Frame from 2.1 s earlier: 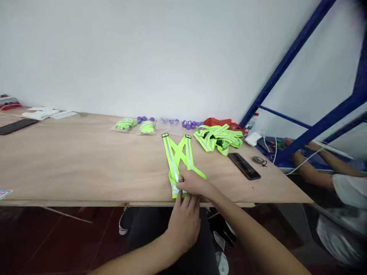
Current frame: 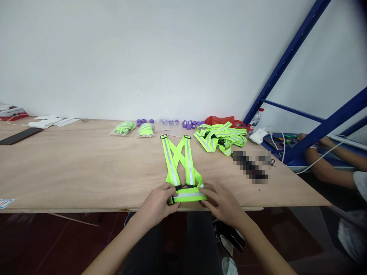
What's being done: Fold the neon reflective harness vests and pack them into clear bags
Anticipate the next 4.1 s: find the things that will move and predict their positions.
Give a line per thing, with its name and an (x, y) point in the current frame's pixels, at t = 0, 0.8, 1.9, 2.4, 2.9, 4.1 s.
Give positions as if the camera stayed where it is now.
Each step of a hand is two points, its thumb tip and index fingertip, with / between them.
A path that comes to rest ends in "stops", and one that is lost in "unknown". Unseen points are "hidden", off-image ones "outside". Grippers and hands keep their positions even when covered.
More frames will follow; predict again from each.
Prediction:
left hand: (177, 202)/(177, 201) (187, 205)/(191, 189) (183, 208)/(190, 186) (184, 206)/(190, 186) (180, 204)/(185, 186) (173, 202)/(181, 193)
right hand: (204, 198)/(196, 191) (194, 206)/(186, 194) (204, 179)/(196, 176) (200, 200)/(196, 180) (196, 208)/(189, 189) (198, 204)/(192, 197)

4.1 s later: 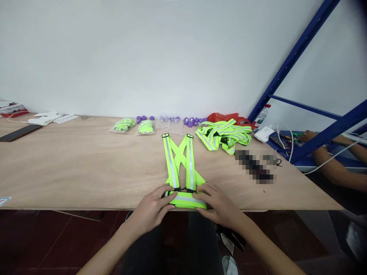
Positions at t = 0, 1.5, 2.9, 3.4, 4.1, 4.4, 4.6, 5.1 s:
left hand: (171, 203)/(180, 194) (174, 203)/(177, 198) (174, 209)/(177, 202) (176, 204)/(178, 201) (179, 178)/(176, 184) (178, 174)/(177, 180) (177, 173)/(176, 178) (177, 175)/(178, 173)
right hand: (199, 205)/(192, 198) (206, 206)/(194, 198) (204, 208)/(197, 203) (204, 201)/(196, 197) (198, 181)/(195, 181) (197, 177)/(199, 182) (198, 177)/(198, 178) (197, 179)/(196, 180)

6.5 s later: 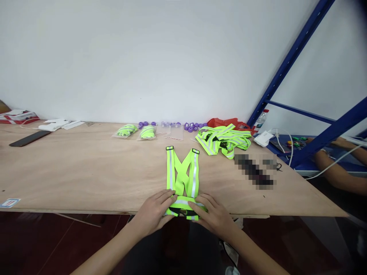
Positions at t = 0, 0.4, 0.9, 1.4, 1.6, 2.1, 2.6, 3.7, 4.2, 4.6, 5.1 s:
neon reflective harness vest: (183, 187) (183, 185) (182, 175) (185, 172) (185, 173) (184, 174) (183, 171) (183, 171) (183, 166) stops
left hand: (172, 213)/(178, 198) (175, 210)/(180, 196) (176, 179)/(178, 187) (176, 172)/(179, 174) (180, 177)/(178, 180) (180, 189)/(181, 176) (177, 191)/(180, 173) (173, 187)/(178, 179) (177, 174)/(178, 174) (178, 162)/(175, 167) (178, 160)/(177, 160)
right hand: (193, 216)/(188, 204) (187, 214)/(188, 203) (186, 184)/(188, 184) (184, 174)/(187, 172) (186, 174)/(192, 176) (193, 183)/(191, 182) (190, 189)/(186, 176) (192, 189)/(185, 177) (192, 172)/(187, 169) (190, 162)/(193, 170) (190, 160)/(193, 158)

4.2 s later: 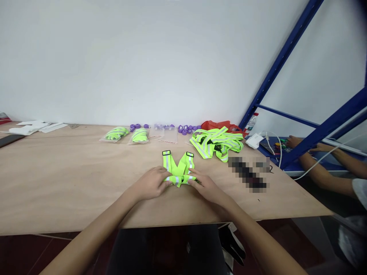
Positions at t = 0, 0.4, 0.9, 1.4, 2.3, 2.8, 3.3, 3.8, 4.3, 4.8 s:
neon reflective harness vest: (178, 173) (178, 170) (178, 170) (179, 169) (180, 185) (181, 199) (183, 199) (183, 189) stops
left hand: (172, 182)/(172, 181) (173, 168)/(169, 174) (172, 165)/(172, 165) (173, 181)/(176, 170) (168, 194)/(172, 182) (171, 213)/(175, 202) (173, 201)/(173, 201) (171, 176)/(173, 178) (171, 176)/(170, 179) (171, 180)/(178, 179)
right hand: (188, 179)/(182, 175) (186, 168)/(188, 175) (186, 165)/(188, 162) (187, 180)/(184, 169) (191, 195)/(185, 186) (198, 213)/(188, 202) (194, 204)/(190, 204) (191, 180)/(186, 179) (191, 180)/(195, 181) (181, 183)/(180, 173)

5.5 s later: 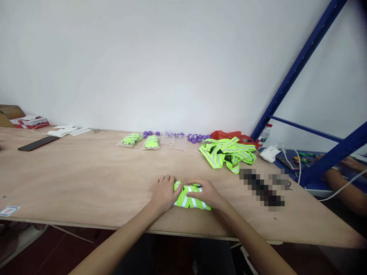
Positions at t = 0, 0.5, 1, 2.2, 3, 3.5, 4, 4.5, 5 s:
neon reflective harness vest: (191, 196) (189, 196) (188, 196) (192, 196) (191, 196) (191, 196) (186, 189) (185, 189) (187, 172)
left hand: (181, 183)/(176, 184) (183, 184)/(179, 183) (182, 184)/(185, 183) (187, 186)/(189, 177) (191, 190)/(190, 176) (188, 187)/(184, 176) (182, 180)/(179, 173) (182, 179)/(178, 168) (173, 158)/(172, 153)
right hand: (186, 193)/(185, 184) (191, 184)/(190, 177) (190, 183)/(190, 181) (198, 184)/(194, 180) (194, 183)/(191, 180) (195, 181)/(192, 176) (188, 191)/(184, 180) (187, 188)/(184, 178) (189, 171)/(187, 167)

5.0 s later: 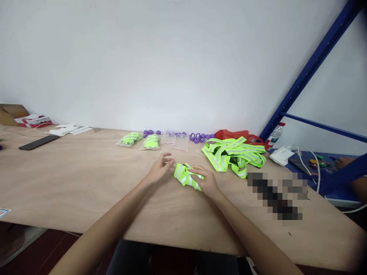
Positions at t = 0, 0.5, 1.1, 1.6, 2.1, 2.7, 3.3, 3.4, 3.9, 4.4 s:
neon reflective harness vest: (188, 176) (193, 173) (196, 170) (199, 165) (199, 169) (197, 169) (195, 170) (196, 171) (194, 170) (186, 161)
clear plastic bag: (168, 139) (168, 139) (175, 147) (175, 155) (177, 149) (185, 155) (183, 158) (184, 159) (184, 160) (179, 155)
left hand: (172, 160)/(172, 154) (165, 148)/(169, 145) (174, 155)/(179, 156) (182, 162)/(187, 157) (186, 166)/(196, 162) (195, 176)/(198, 177) (198, 165)/(197, 164) (199, 167)/(197, 165) (200, 169)/(198, 167) (193, 165)/(189, 162)
right hand: (190, 175)/(187, 170) (194, 171)/(192, 166) (200, 168)/(199, 162) (203, 166)/(200, 160) (200, 166)/(199, 160) (200, 167)/(201, 159) (201, 168)/(202, 161) (202, 167)/(202, 162) (205, 165)/(209, 161) (201, 164)/(202, 163)

